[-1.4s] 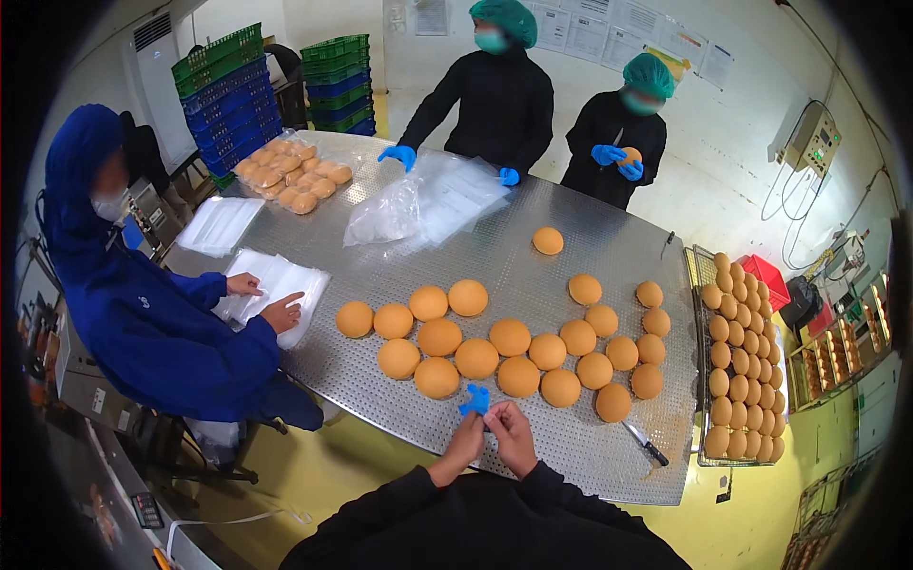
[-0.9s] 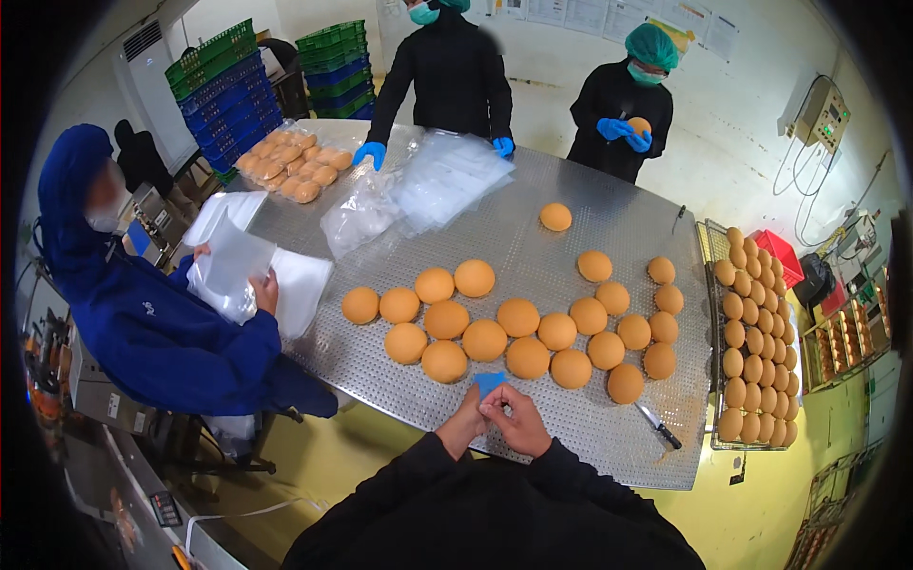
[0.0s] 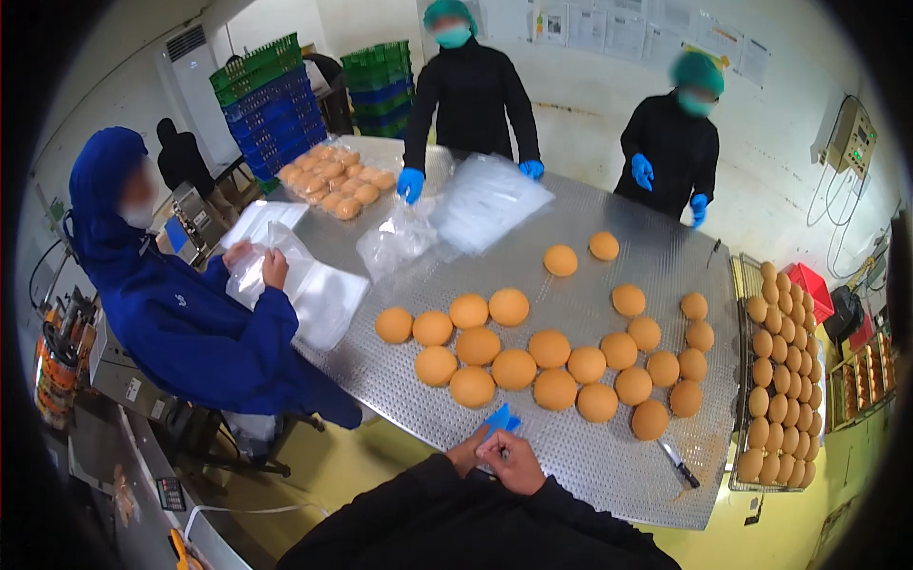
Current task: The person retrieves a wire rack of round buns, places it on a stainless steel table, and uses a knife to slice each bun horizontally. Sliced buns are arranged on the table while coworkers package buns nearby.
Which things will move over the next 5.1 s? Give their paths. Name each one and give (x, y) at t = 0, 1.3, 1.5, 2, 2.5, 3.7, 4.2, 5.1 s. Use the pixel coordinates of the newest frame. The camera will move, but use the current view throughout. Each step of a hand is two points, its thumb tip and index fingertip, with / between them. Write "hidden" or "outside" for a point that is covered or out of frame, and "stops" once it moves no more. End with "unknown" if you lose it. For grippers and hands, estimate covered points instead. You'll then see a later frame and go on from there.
black-handled knife: (680, 466) (680, 466) (680, 466) (680, 466) (680, 466) (694, 513) (703, 532) outside
round golden bun: (649, 419) (649, 419) (649, 419) (649, 419) (649, 419) hidden (658, 422) (611, 401)
left hand: (508, 447)/(510, 434) (502, 368)/(568, 355) (578, 466)/(638, 481) (654, 519)/(691, 550) (753, 540)/(761, 553) (709, 365)/(716, 347) (692, 381)/(691, 358) (683, 491)/(685, 468)
right hand: (485, 449)/(488, 449) (535, 426)/(525, 420) (532, 473)/(514, 470) (601, 504)/(591, 505) (673, 532)/(669, 526) (690, 520)/(690, 520) (700, 536)/(701, 535) outside

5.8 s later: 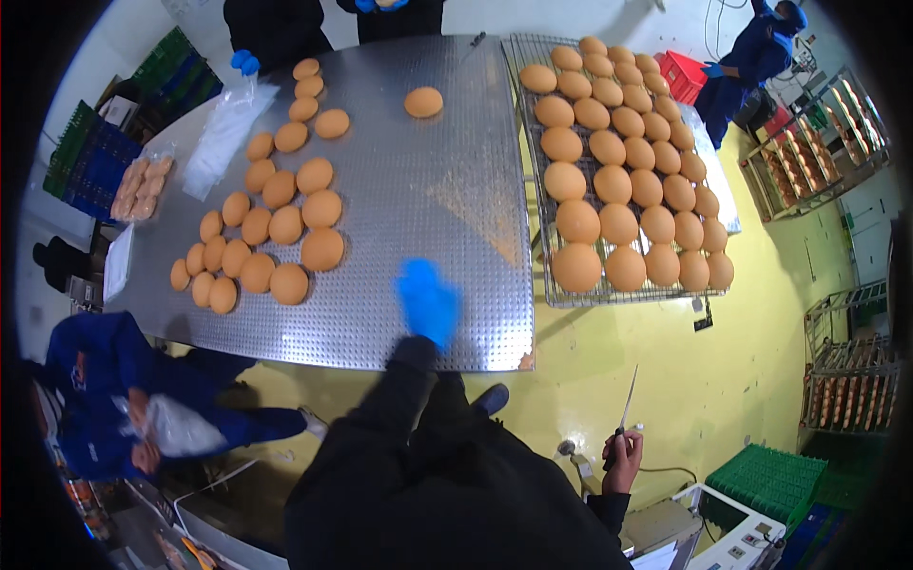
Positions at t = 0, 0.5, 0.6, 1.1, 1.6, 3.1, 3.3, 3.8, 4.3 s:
black-handled knife: (622, 425) (629, 371) (627, 359) (617, 346) (606, 343) (528, 237) (655, 268) (669, 343) (615, 422)
left hand: (445, 296)/(431, 275) (492, 223)/(475, 197) (533, 247)/(524, 215) (501, 184)/(490, 165) (522, 154)/(517, 133) (454, 242)/(485, 240) (490, 297)/(482, 262) (516, 334)/(513, 301) (576, 355)/(574, 343)
right hand: (621, 436)/(624, 436) (630, 390)/(632, 392) (627, 379)/(629, 381) (619, 369)/(623, 372) (607, 365)/(612, 368) (512, 248)/(503, 238) (625, 270)/(621, 256) (641, 348)/(634, 336) (605, 439)/(598, 434)

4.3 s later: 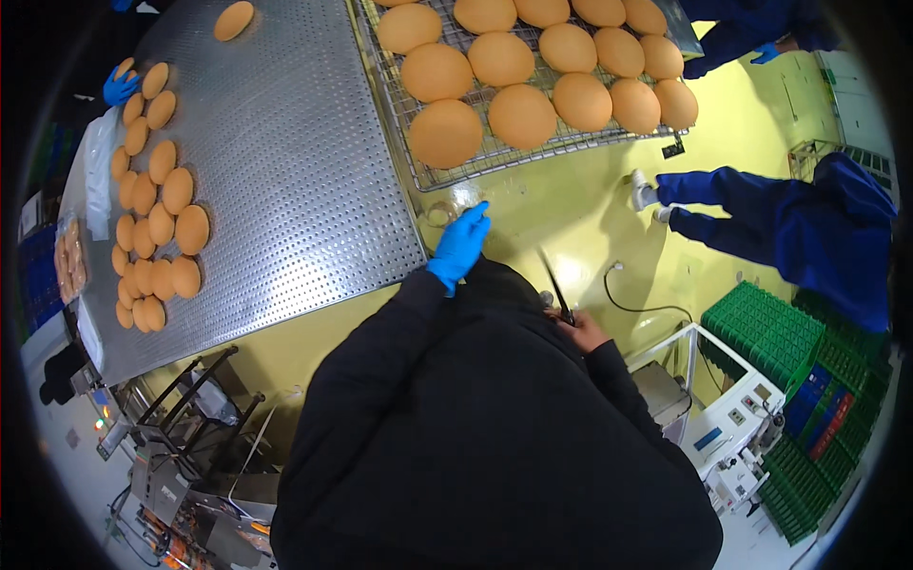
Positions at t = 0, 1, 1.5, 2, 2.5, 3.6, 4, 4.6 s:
black-handled knife: (561, 302) (457, 290) (569, 229) (503, 155) (336, 162) (325, 313) (337, 309) (365, 299)
round golden bun: (445, 134) (445, 134) (456, 130) (378, 175) (224, 283) (221, 266) (210, 280) (223, 274)
left hand: (492, 229)/(491, 211) (360, 215)/(396, 199) (484, 153)/(442, 103) (347, 170)/(363, 139) (187, 299)/(201, 237) (200, 276)/(193, 214) (184, 294)/(181, 228) (183, 279)/(200, 217)
right hand: (555, 320)/(548, 313) (417, 341)/(388, 326) (545, 231)/(542, 226) (518, 181)/(513, 175) (356, 183)/(356, 182) (343, 321)/(353, 319) (351, 314)/(366, 312) (351, 301)/(365, 299)

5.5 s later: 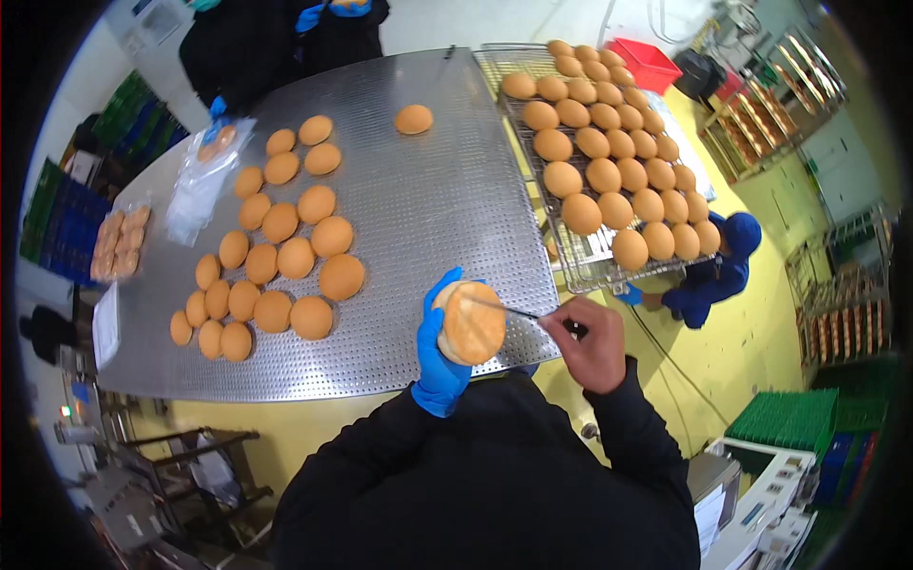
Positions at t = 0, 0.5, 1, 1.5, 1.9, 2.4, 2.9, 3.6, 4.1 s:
black-handled knife: (528, 315) (542, 338) (555, 343) (561, 337) (604, 335) (635, 313) (627, 248) (623, 265) (629, 240)
round golden bun: (469, 322) (400, 288) (377, 221) stops
round golden bun: (581, 214) (581, 214) (581, 214) (581, 214) (581, 214) (585, 226) (561, 269) (547, 281) (475, 283)
round golden bun: (341, 276) (341, 276) (275, 259) hidden hidden hidden hidden hidden hidden
left hand: (436, 301)/(457, 271) (420, 304)/(388, 272) (317, 264)/(293, 242) (294, 266)/(264, 251) (569, 259)/(567, 221) (602, 245)/(587, 207) (527, 258)/(548, 239) (520, 275)/(528, 253) (488, 273)/(459, 261)
right hand: (554, 311)/(561, 310) (551, 347)/(553, 357) (563, 353)/(564, 361) (564, 350)/(568, 355) (602, 353)/(600, 349) (640, 328)/(629, 332) (639, 260)/(640, 264) (618, 275)/(623, 275) (637, 250)/(638, 249)

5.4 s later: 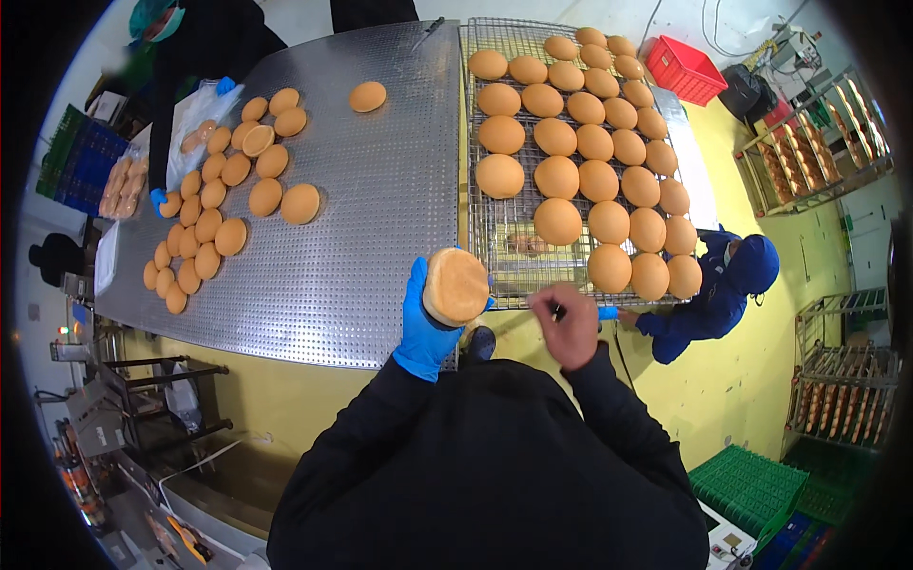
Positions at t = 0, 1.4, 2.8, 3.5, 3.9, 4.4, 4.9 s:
black-handled knife: (535, 304) (550, 289) (542, 301) (589, 259) (552, 283) (593, 286) (550, 296)
round golden bun: (455, 286) (481, 299) (466, 301) (385, 266) (288, 227) stops
round golden bun: (609, 268) (609, 268) (609, 268) (613, 262) (537, 268) (513, 271) (480, 285)
left hand: (414, 264)/(458, 251) (450, 276)/(479, 260) (460, 295)/(452, 250) (413, 271)/(394, 236) (526, 311)/(526, 258) (514, 263)/(513, 236) (437, 257)/(477, 242)
right hand: (535, 301)/(538, 301) (549, 302)/(547, 299) (546, 296)/(550, 301) (593, 274)/(595, 276) (559, 295)/(556, 299) (594, 298)/(595, 299) (559, 289)/(565, 294)

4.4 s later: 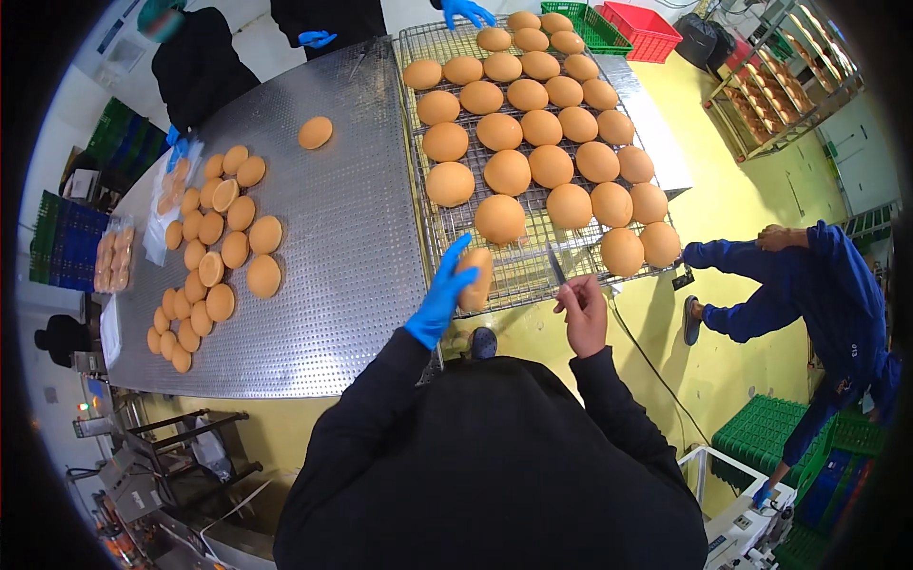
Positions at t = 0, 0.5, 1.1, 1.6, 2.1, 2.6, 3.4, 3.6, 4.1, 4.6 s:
black-handled knife: (561, 275) (513, 296) (504, 272) (525, 307) (518, 321) (633, 251) (590, 265) (573, 298) (520, 349) (528, 315)
round golden bun: (474, 278) (436, 301) (428, 312) (425, 315) (423, 307) (309, 289) (270, 268) stops
round golden bun: (622, 251) (622, 251) (622, 251) (622, 251) (622, 251) (622, 252) (561, 258) (525, 272) (485, 315) (473, 319)
left hand: (473, 270)/(471, 242) (394, 281)/(432, 257) (392, 296)/(423, 269) (399, 294)/(430, 276) (424, 299)/(428, 277) (329, 290)/(308, 273) (550, 286)/(538, 246) (505, 275)/(501, 250) (428, 287)/(464, 273) (462, 333)/(467, 277)
right hand: (563, 288)/(566, 288) (520, 288)/(527, 291) (512, 292)/(520, 295) (523, 305)/(530, 307) (523, 315)/(528, 316) (630, 256)/(637, 254) (573, 266)/(589, 255) (544, 294)/(548, 271) (504, 319)/(501, 286) (531, 312)/(534, 311)

